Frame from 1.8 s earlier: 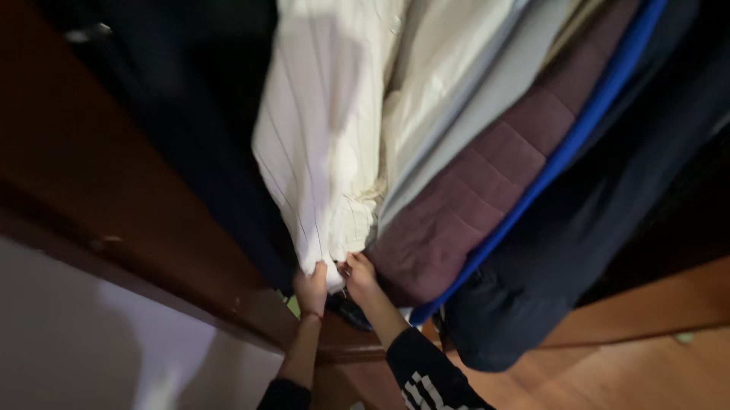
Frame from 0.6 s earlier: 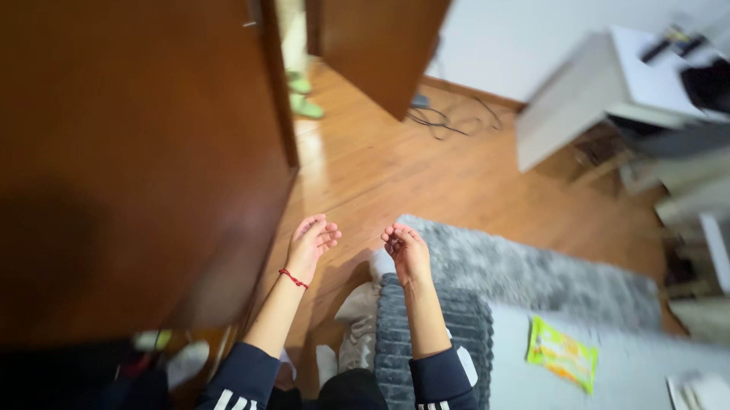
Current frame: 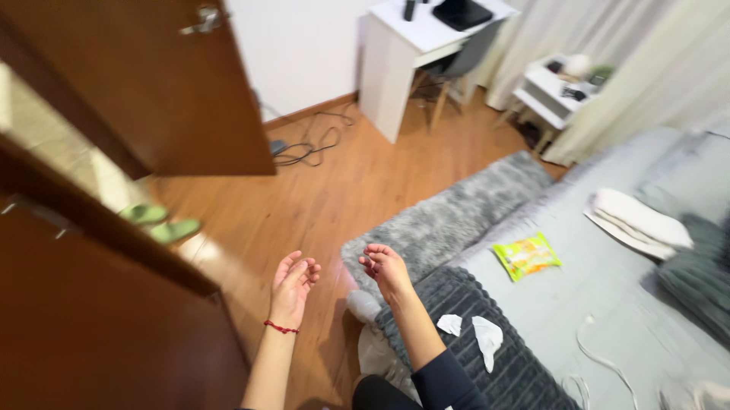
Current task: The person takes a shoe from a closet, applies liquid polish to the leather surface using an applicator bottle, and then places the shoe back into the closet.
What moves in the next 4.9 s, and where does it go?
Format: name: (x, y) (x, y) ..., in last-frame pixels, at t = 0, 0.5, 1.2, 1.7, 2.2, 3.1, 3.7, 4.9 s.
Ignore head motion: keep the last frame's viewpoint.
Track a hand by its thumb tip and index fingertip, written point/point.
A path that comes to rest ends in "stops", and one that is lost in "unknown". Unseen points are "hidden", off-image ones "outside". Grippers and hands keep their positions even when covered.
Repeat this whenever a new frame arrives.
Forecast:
left hand: (302, 264)/(300, 253) (328, 193)/(327, 183) (371, 129)/(374, 123) (412, 120)/(418, 116) (463, 102)/(468, 99) (520, 80)/(523, 81) (536, 71)/(536, 73) (487, 135)/(487, 138)
right hand: (373, 253)/(370, 248) (382, 201)/(385, 191) (411, 158)/(419, 151) (440, 152)/(450, 147) (496, 134)/(502, 129) (548, 91)/(548, 92) (567, 80)/(565, 82) (510, 120)/(513, 117)

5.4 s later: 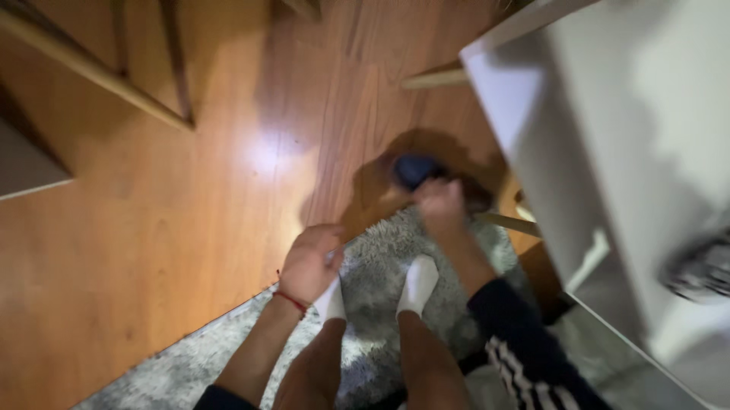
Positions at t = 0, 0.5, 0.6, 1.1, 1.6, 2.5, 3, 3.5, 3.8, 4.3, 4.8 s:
brown leather dress shoe: (443, 182) (380, 305) (387, 330) outside hidden outside outside outside outside outside outside
left hand: (335, 252)/(337, 240) (356, 344)/(355, 334) (365, 366)/(363, 353) outside unknown
right hand: (413, 189)/(418, 179) (413, 397)/(406, 392) outside unknown

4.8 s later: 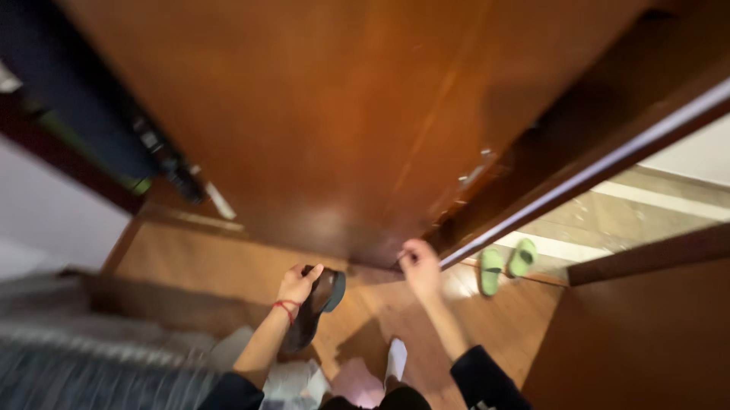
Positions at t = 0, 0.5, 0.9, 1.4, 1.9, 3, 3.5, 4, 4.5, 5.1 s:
brown leather dress shoe: (314, 305) (368, 253) (373, 262) (327, 279) (260, 301) (243, 409) outside outside outside outside
brown shoe polish bottle: hidden outside (582, 80) (423, 247) (338, 332) outside outside outside outside hidden
left hand: (320, 267)/(314, 273) (375, 228)/(362, 239) (379, 229)/(364, 240) (354, 283)/(338, 300) (304, 340)/(293, 351) (231, 351)/(205, 339) outside outside unknown
right hand: (402, 253)/(404, 245) outside outside (408, 189)/(413, 181) (281, 305)/(289, 284) outside outside outside outside unknown

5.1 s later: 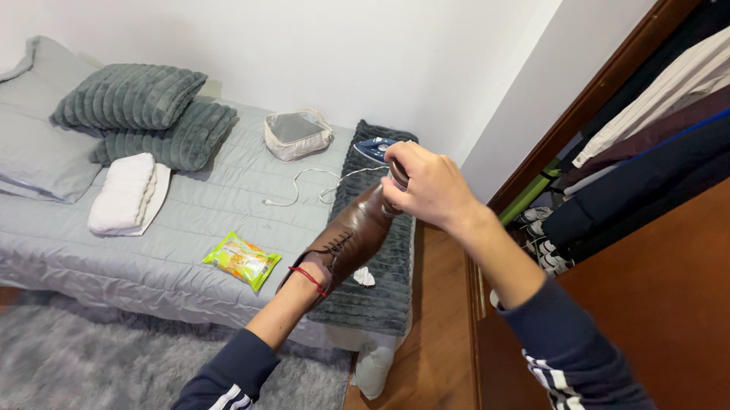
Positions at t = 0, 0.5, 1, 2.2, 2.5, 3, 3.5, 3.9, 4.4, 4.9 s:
brown leather dress shoe: (348, 241) (336, 270) (356, 263) (368, 259) (373, 257) (379, 231) (377, 257) (356, 254) (329, 266) (277, 257)
brown shoe polish bottle: (397, 182) (381, 218) (456, 209) (451, 186) (472, 185) (472, 203) (440, 194) (404, 176) (364, 200) (323, 195)
left hand: (399, 192)/(409, 188) (378, 217)/(386, 209) (393, 194)/(404, 213) (412, 201)/(418, 207) (408, 200)/(413, 208) (423, 190)/(413, 182) (408, 207)/(412, 201) (375, 205)/(382, 205) (358, 216)/(362, 194) (320, 204)/(326, 176)
right hand: (387, 179)/(391, 158) (381, 210)/(388, 202) (488, 182)/(477, 181) (440, 169)/(449, 159) (488, 165)/(493, 153) (496, 190)/(499, 178) (436, 186)/(440, 172) (403, 164)/(408, 155) (346, 205)/(349, 196) (307, 188)/(309, 184)

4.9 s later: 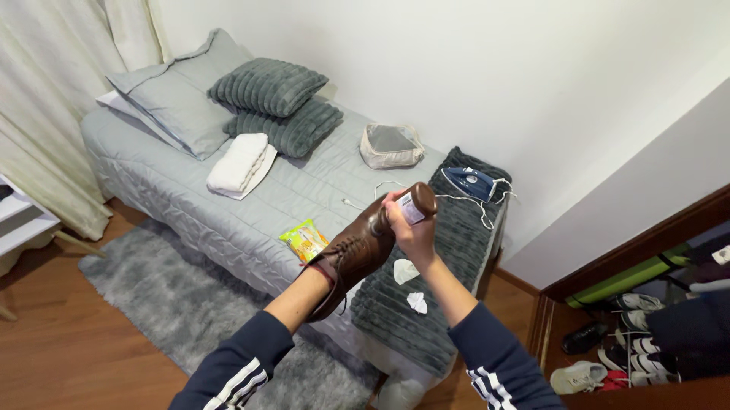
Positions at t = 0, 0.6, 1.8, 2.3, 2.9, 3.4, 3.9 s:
brown leather dress shoe: (351, 253) (327, 247) (178, 265) (119, 272) (88, 227) (59, 198) (47, 187)
brown shoe polish bottle: (407, 208) (376, 199) (240, 243) (133, 209) (66, 176) (8, 152) outside
left hand: (405, 216)/(417, 192) (368, 221)/(379, 198) (186, 203)/(179, 186) (118, 231)/(111, 219) (105, 238)/(99, 234) (75, 213)/(70, 209) (59, 196)/(57, 192)
right hand: (394, 198)/(398, 195) (359, 200)/(364, 194) (225, 244)/(220, 226) (111, 216)/(116, 196) (47, 182)/(49, 161) outside outside

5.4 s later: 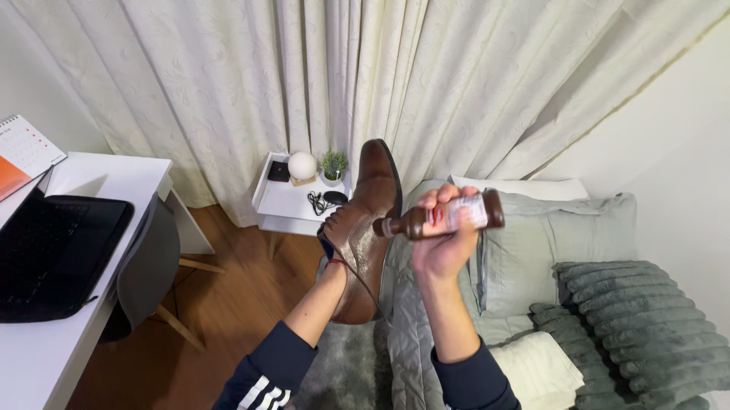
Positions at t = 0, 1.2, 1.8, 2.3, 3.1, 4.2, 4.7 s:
brown leather dress shoe: (363, 228) (347, 217) (348, 224) (346, 228) (314, 239) (316, 222) (307, 220)
brown shoe polish bottle: (445, 216) (393, 266) (379, 284) (390, 267) (412, 223) (402, 181) (409, 174)
left hand: (371, 257)/(369, 249) (357, 255)/(356, 248) (351, 251)/(350, 246) (356, 248)/(356, 242) (367, 210)/(379, 209) (358, 225)/(361, 225) (363, 225)/(366, 224)
right hand: (468, 211)/(466, 194) (373, 265)/(387, 243) (358, 284)/(367, 260) (368, 265)/(379, 245) (398, 217)/(414, 206) (391, 174)/(391, 175) (402, 167)/(396, 170)

